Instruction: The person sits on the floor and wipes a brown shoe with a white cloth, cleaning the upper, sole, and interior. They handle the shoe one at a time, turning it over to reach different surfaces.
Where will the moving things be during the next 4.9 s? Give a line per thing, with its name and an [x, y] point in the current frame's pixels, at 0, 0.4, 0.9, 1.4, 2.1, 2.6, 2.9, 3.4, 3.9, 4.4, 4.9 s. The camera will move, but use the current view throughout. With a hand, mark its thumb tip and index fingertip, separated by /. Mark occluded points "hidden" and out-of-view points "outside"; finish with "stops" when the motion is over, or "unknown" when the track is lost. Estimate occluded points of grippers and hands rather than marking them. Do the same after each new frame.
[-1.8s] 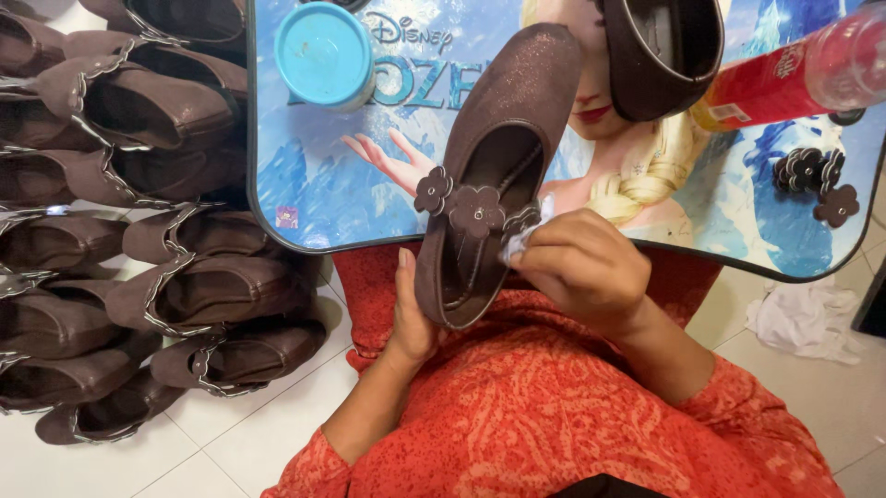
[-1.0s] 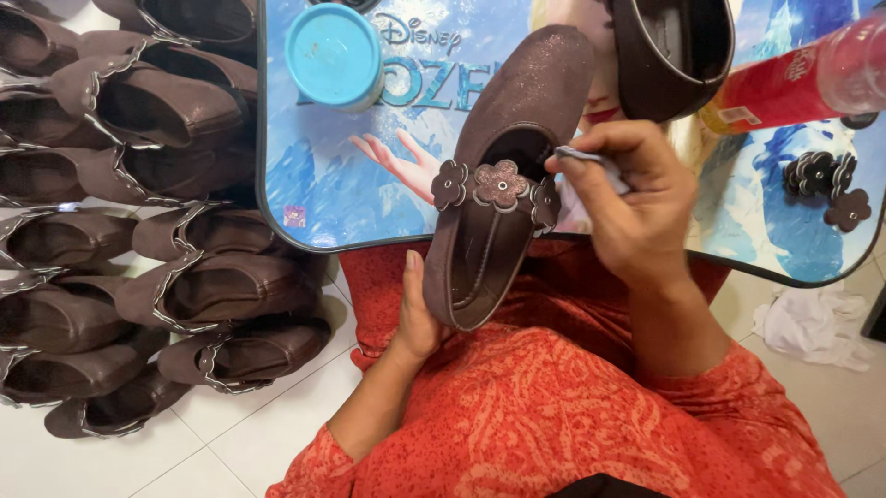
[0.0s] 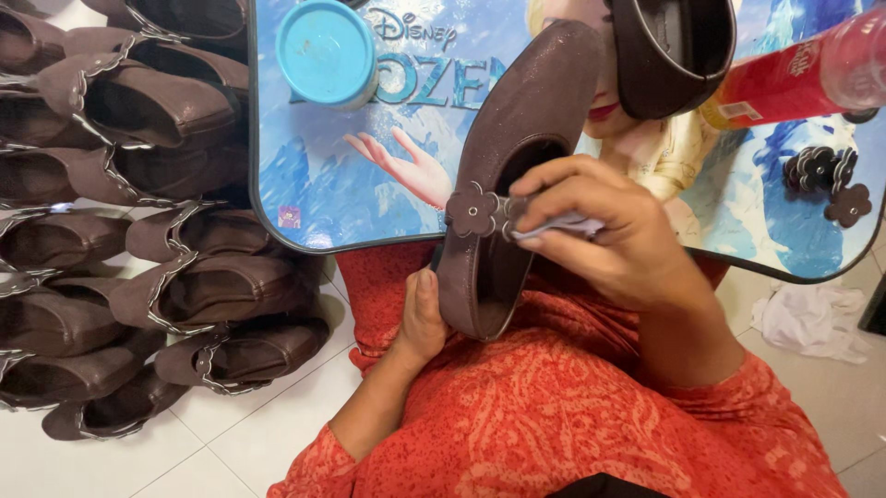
brown shoe with flower strap: [512, 173] [518, 173] [524, 176] [504, 176] [503, 177] [501, 172] [509, 178] [490, 169] [532, 169] [541, 183] [541, 183]
small white wiping cloth: [556, 228] [576, 204] [584, 174] [573, 183] [517, 218] [538, 160] [554, 193] [538, 168] [689, 194] outside outside
left hand: [425, 270]/[471, 278] [446, 284]/[475, 265] [452, 285]/[478, 263] [421, 256]/[482, 259] [444, 271]/[488, 297] [439, 262]/[515, 261] [442, 266]/[512, 260] [443, 267]/[504, 256] [459, 253]/[535, 264] [479, 289]/[496, 299] [493, 62]/[470, 14]
right hand: [540, 225]/[539, 215] [540, 211]/[545, 197] [545, 178]/[547, 163] [576, 159]/[584, 151] [503, 260]/[489, 242] [557, 185]/[552, 159] [564, 212]/[551, 191] [543, 190]/[534, 174] [734, 184]/[723, 147] outside outside

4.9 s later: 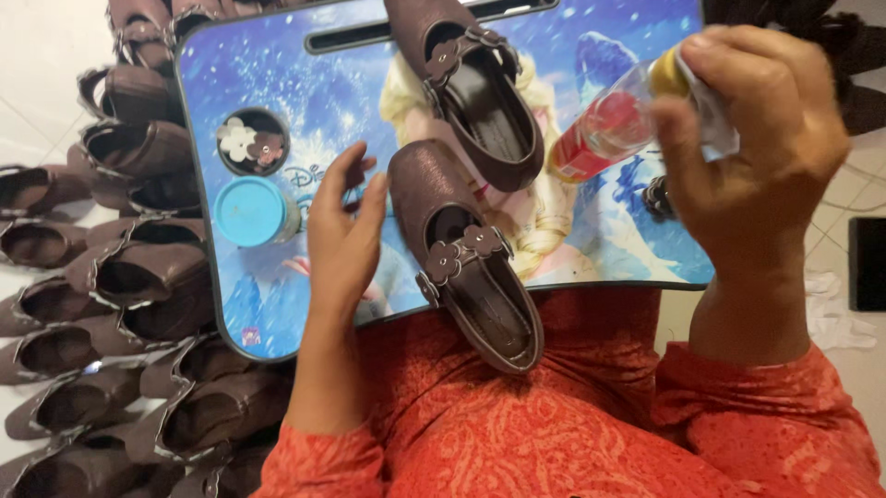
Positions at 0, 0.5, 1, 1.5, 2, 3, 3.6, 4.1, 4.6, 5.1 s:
brown shoe with flower strap: [462, 255] [465, 252] [477, 283] [490, 320] [499, 324] [502, 338] [499, 336] [511, 331] [515, 315] [507, 319]
small white wiping cloth: [709, 108] hidden hidden hidden [554, 254] [497, 300] [495, 305] [535, 290] [551, 245] [503, 288]
plastic bottle with red label and yellow cap: [612, 127] [739, 176] [673, 138] [623, 105] [583, 154] stops
left hand: [383, 180]/[362, 150] [414, 169]/[400, 155] [434, 221]/[426, 195] [411, 249]/[459, 226] [407, 256]/[481, 234] [449, 324]/[504, 255] [454, 315]/[509, 249] [450, 308]/[509, 250] [458, 242]/[505, 236] [452, 236]/[505, 236]
right hand: [668, 99]/[697, 63] [791, 154]/[774, 147] [780, 128]/[756, 122] [671, 112]/[671, 97] [561, 219]/[558, 206] [505, 295]/[501, 291] [500, 283]/[503, 279] [508, 280]/[508, 273] [539, 232]/[541, 226] [510, 307]/[498, 301]

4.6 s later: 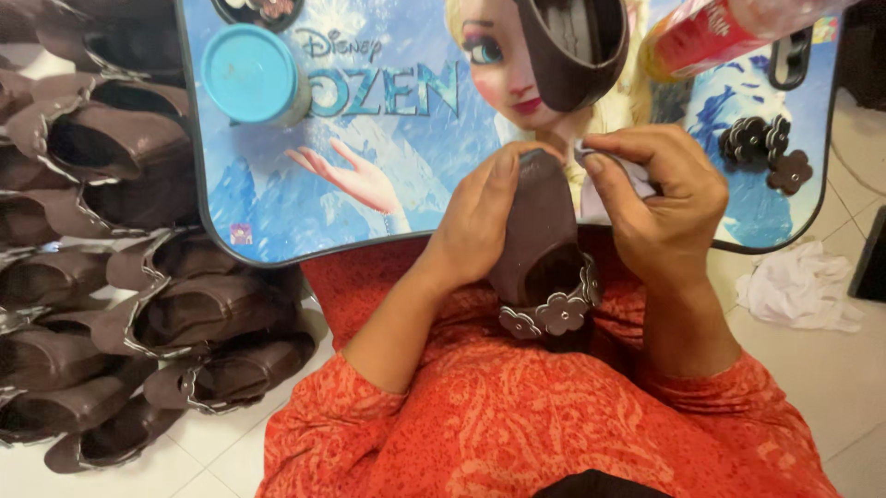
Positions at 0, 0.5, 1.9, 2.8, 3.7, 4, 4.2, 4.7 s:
brown shoe with flower strap: [543, 252] [531, 256] [526, 252] [518, 228] [519, 247] [525, 249] [529, 249] [522, 244]
small white wiping cloth: [604, 177] [540, 219] [559, 207] [488, 258] [516, 236] [526, 281] [623, 189] [538, 177]
left hand: [503, 155]/[549, 159] [495, 148]/[549, 160] [494, 152]/[539, 161] [485, 149]/[537, 162] [490, 148]/[544, 160] [481, 147]/[542, 163] [453, 144]/[544, 161] [451, 149]/[531, 144]
right hand: [592, 160]/[598, 152] [542, 241]/[533, 232] [564, 232]/[546, 223] [514, 279]/[494, 262] [527, 254]/[510, 242] [549, 276]/[536, 268] [614, 198]/[607, 194] [524, 148]/[527, 142]

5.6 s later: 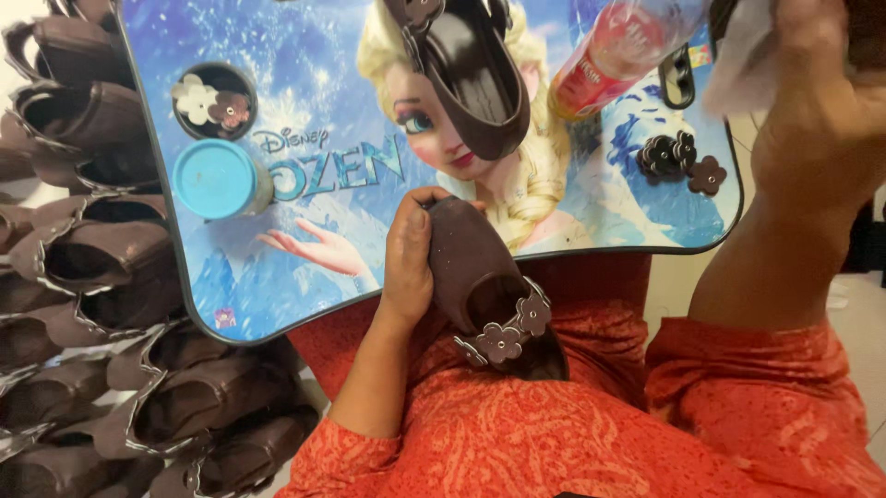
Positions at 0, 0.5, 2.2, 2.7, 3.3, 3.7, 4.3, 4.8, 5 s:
brown shoe with flower strap: [489, 288] [489, 288] [490, 276] [485, 261] [488, 287] [489, 285] [488, 284] [479, 284] [478, 285]
small white wiping cloth: [741, 62] [691, 38] hidden [535, 254] [522, 263] [515, 251] [509, 254] [557, 192] [502, 222]
plastic bottle with red label and yellow cap: [620, 48] [614, 52] [593, 141] stops
left hand: [417, 212]/[449, 200] [415, 211]/[448, 201] [416, 191]/[478, 175] [441, 142]/[476, 124] [474, 191]/[515, 183] [475, 193]/[515, 189] [474, 194]/[514, 187] [471, 204]/[496, 174] [467, 201]/[491, 179]
right hand: [782, 41]/[775, 11] [722, 19]/[722, 28] [649, 173]/[653, 153] [544, 244]/[543, 234] [515, 251]/[516, 242] [501, 251]/[499, 251] [495, 249]/[502, 254] [561, 199]/[559, 192] [524, 224]/[513, 223]

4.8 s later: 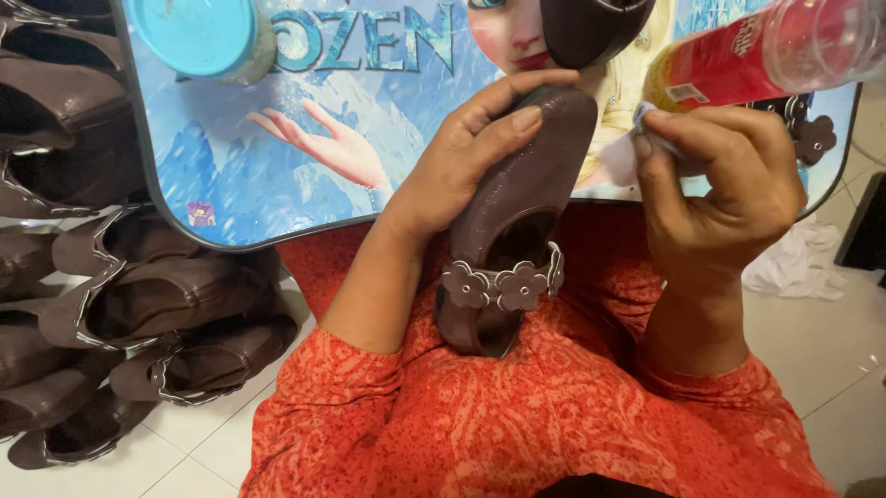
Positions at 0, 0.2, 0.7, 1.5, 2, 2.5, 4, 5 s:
brown shoe with flower strap: [514, 221] [513, 222] [513, 223] [512, 224] [513, 225] [512, 225] [507, 191] [521, 196]
small white wiping cloth: [648, 125] [570, 151] [606, 187] [580, 237] [592, 197] [624, 165] [485, 321] [546, 319]
left hand: [534, 119]/[569, 86] [531, 115]/[563, 91] [526, 121]/[561, 92] [529, 121]/[563, 93] [530, 122]/[563, 93] [407, 143]/[407, 127] [411, 252]/[489, 245] [408, 248]/[488, 257]
right hand: [648, 135]/[654, 123] [594, 158]/[588, 154] [606, 194]/[600, 183] [597, 206]/[591, 195] [596, 195]/[589, 183] [625, 150]/[622, 144] [503, 327]/[487, 312] [499, 337]/[467, 328]

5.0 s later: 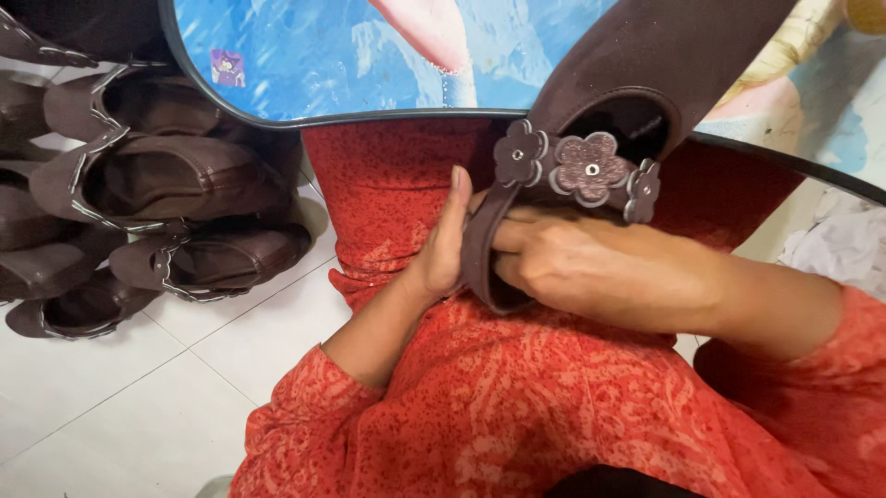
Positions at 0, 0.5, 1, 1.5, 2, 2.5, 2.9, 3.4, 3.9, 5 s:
brown shoe with flower strap: [609, 125] [611, 126] [669, 126] [670, 73] [658, 78] [637, 85] [648, 83] [609, 25] [563, 19] outside
small white wiping cloth: [625, 274] [665, 279] [620, 295] [650, 291] [620, 178] [657, 95] [687, 96] [595, 202] [640, 229] [701, 45]
left hand: [457, 168]/[544, 195] [467, 198]/[525, 176] [475, 208]/[538, 150] [491, 215]/[522, 117] [521, 211]/[524, 108] [537, 203]/[523, 107] [516, 224]/[532, 104] [518, 175]/[496, 72] [509, 146]/[502, 71] [494, 148]/[490, 72]
right hand: [554, 286]/[517, 270] [699, 318]/[680, 274] [639, 293]/[641, 277] [669, 284]/[650, 259] [596, 190]/[619, 171] [691, 62]/[712, 27] [739, 25]/outside [581, 206]/[598, 176] [648, 237]/[652, 223] [659, 59]/outside

